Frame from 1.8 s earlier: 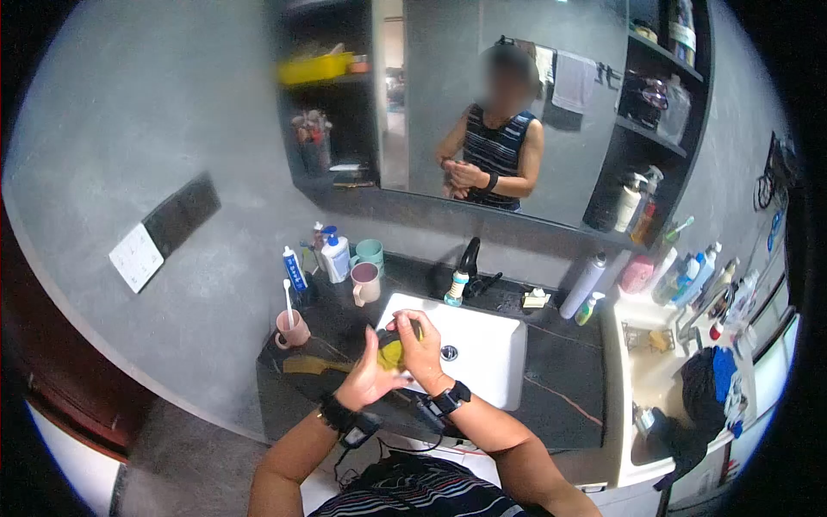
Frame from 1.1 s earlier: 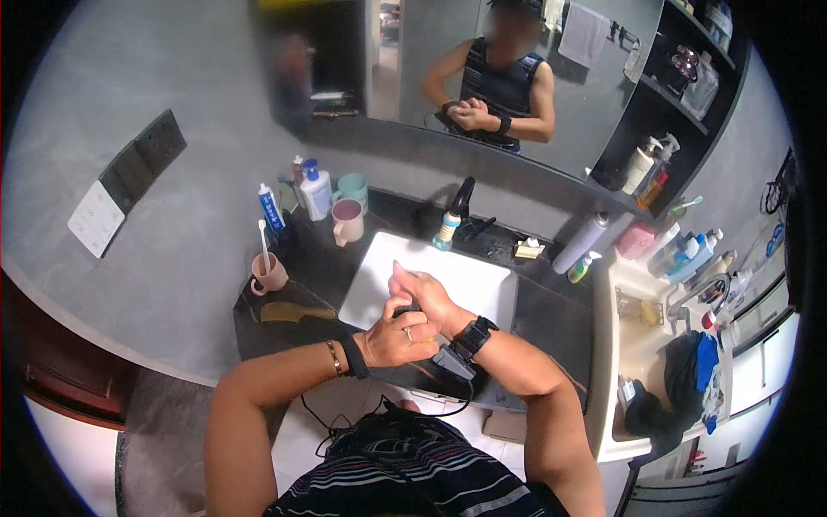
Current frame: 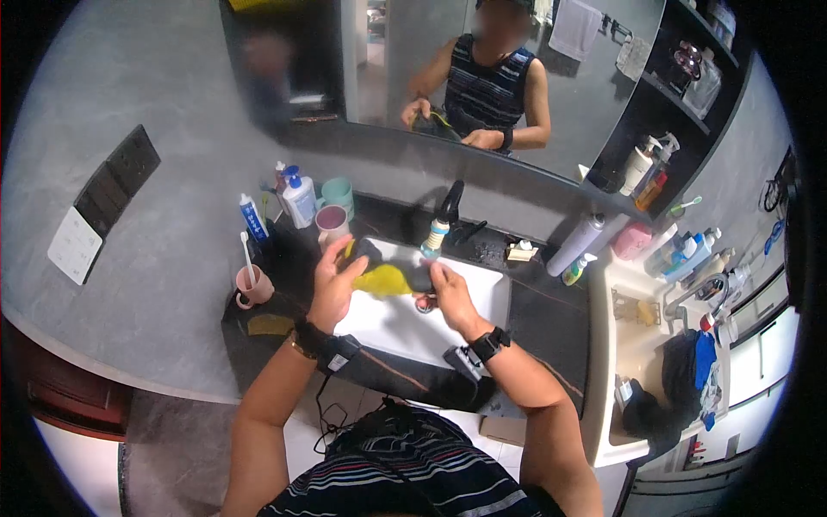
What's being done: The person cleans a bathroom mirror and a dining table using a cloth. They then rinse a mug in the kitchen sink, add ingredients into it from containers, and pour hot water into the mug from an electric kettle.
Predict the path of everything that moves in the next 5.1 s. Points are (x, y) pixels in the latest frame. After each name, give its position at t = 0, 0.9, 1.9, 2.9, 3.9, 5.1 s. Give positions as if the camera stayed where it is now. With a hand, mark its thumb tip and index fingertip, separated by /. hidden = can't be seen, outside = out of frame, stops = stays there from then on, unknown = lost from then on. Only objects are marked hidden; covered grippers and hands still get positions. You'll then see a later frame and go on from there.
yellow and gray cloth: (385, 271) (547, 193) (398, 72) (420, 8) outside outside
left hand: (362, 255)/(356, 236) (352, 337)/(348, 307) (305, 395)/(314, 386) (322, 395)/(326, 392) (328, 406)/(332, 404) (345, 405)/(340, 389)
right hand: (432, 262)/(420, 260) (519, 191)/(534, 172) (378, 81)/(398, 46) (389, 6)/outside outside outside

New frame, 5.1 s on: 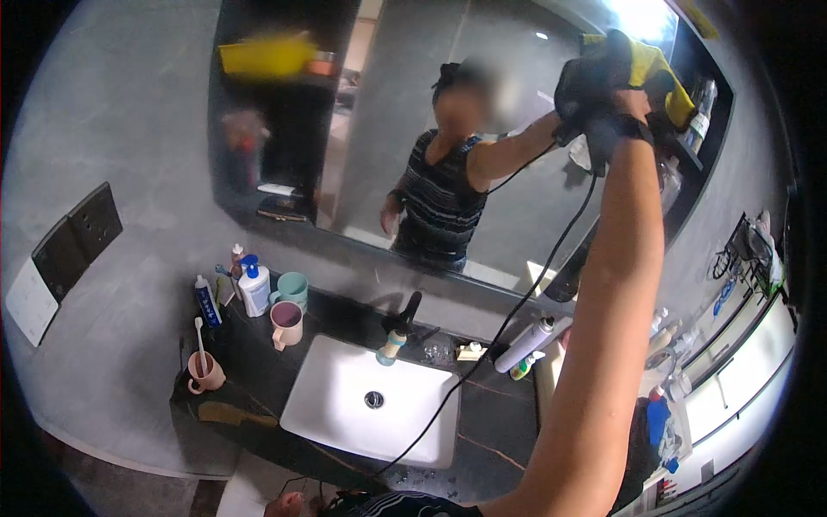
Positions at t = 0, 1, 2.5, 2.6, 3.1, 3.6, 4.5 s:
yellow and gray cloth: (633, 84) (356, 149) (481, 295) (445, 290) (332, 251) (362, 343) (361, 405)
left hand: (306, 498)/(298, 482) (294, 499)/(293, 496) (320, 516)/(316, 514) outside/(316, 515) outside (288, 512)/(279, 503) (352, 376)/(361, 379)
right hand: (607, 90)/(618, 85) (335, 164)/(332, 128) (467, 294)/(461, 279) (438, 286)/(430, 273) (322, 248)/(313, 235) (410, 311)/(384, 296) (438, 343)/(446, 322)

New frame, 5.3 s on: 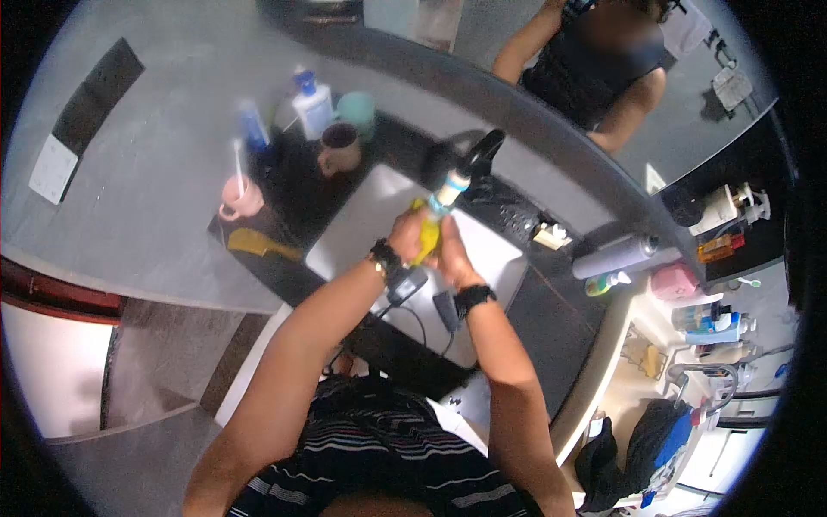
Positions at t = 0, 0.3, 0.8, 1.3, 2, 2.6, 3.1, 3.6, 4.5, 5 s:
yellow and gray cloth: (426, 233) (422, 213) (444, 228) (422, 234) (428, 264) (427, 248) (402, 218) (392, 190) (358, 187) (272, 134)
left hand: (426, 206)/(437, 205) (430, 216)/(416, 201) (442, 212)/(442, 206) (428, 219)/(426, 215) (434, 228)/(436, 229) (433, 236)/(435, 229) (409, 238)/(412, 228) (408, 219)/(401, 203) (367, 209)/(328, 170) (297, 401)/(298, 398)
right hand: (449, 214)/(436, 212) (437, 218)/(439, 202) (471, 218)/(487, 209) (466, 199)/(486, 196) (433, 225)/(417, 223) (434, 220)/(419, 219) (383, 217)/(382, 202) (363, 162)/(369, 183) (343, 181)/(345, 161) (263, 98)/(268, 81)

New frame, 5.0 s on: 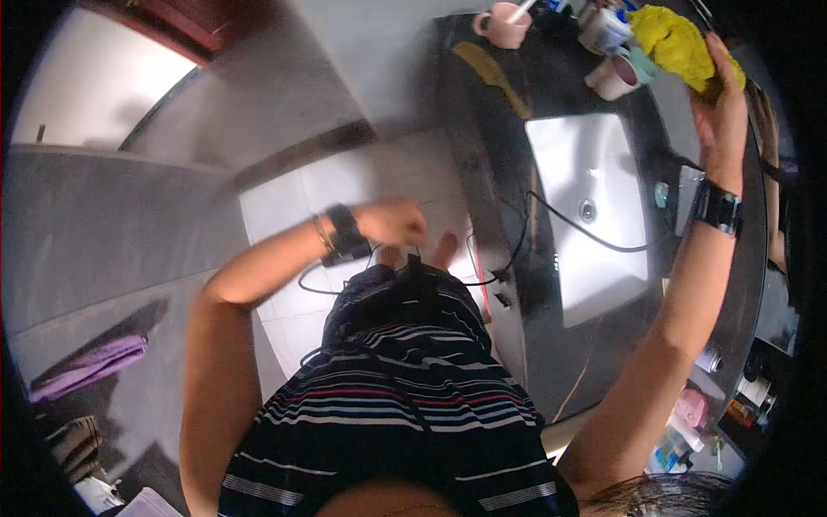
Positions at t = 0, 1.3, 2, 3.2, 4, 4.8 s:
yellow and gray cloth: (678, 49) (524, 59) (488, 60) hidden (117, 214) (80, 177)
left hand: (424, 240)/(418, 237) (304, 249)/(300, 243) (278, 303)/(286, 302) (333, 279)/(327, 274) (141, 242)/(136, 223) (68, 189)/(73, 184)
right hand: (715, 45)/(706, 30) (546, 24)/(534, 17) (504, 21)/(495, 2) unknown

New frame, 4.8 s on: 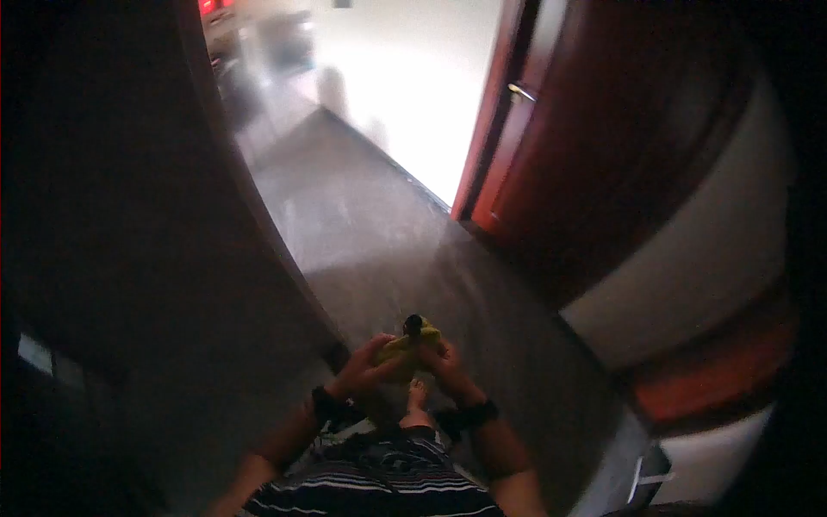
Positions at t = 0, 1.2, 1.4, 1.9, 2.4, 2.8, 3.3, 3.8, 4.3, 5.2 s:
yellow and gray cloth: (411, 343) (345, 146) (325, 135) (288, 108) (235, 112) (193, 136) (147, 151) (107, 164) (106, 146) (111, 172)
left hand: (399, 353)/(401, 337) (328, 136)/(332, 137) (304, 126)/(306, 130) (263, 103)/(268, 109) (222, 108)/(217, 117) (192, 133)/(186, 139) (148, 139)/(145, 143) (107, 170)/(108, 177) (151, 288)/(163, 295) (99, 270)/(105, 277)
right hand: (419, 349)/(413, 333) (349, 157)/(345, 145) (326, 138)/(322, 133) (287, 109)/(285, 112) (240, 116)/(236, 118) (197, 134)/(194, 136) (152, 157)/(150, 164) (103, 167)/(98, 169) (102, 151)/(100, 148) (103, 184)/(109, 180)

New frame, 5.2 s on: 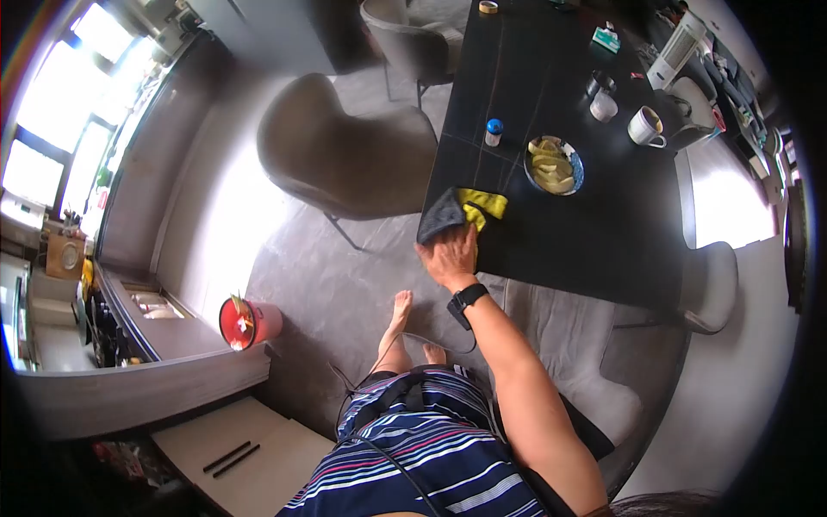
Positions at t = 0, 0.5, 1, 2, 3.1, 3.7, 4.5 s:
yellow and gray cloth: (459, 215) (455, 186) (585, 254) (643, 215) (665, 220) (640, 280) (546, 195)
blue and white bowl of fruit slices: (553, 165) (553, 165) (553, 165) (553, 165) (558, 165) (603, 176) (632, 178)
left hand: (329, 425)/(339, 439) (292, 371)/(281, 378) (306, 271)/(308, 283) (353, 274)/(353, 290) (523, 173)/(524, 176) (571, 180)/(568, 172) (546, 156)/(549, 146)
right hand: (416, 243)/(438, 223) (422, 195)/(442, 186) (557, 248)/(574, 247) (623, 198)/(632, 203) (658, 199)/(664, 212) (624, 264)/(630, 277) (513, 198)/(525, 194)

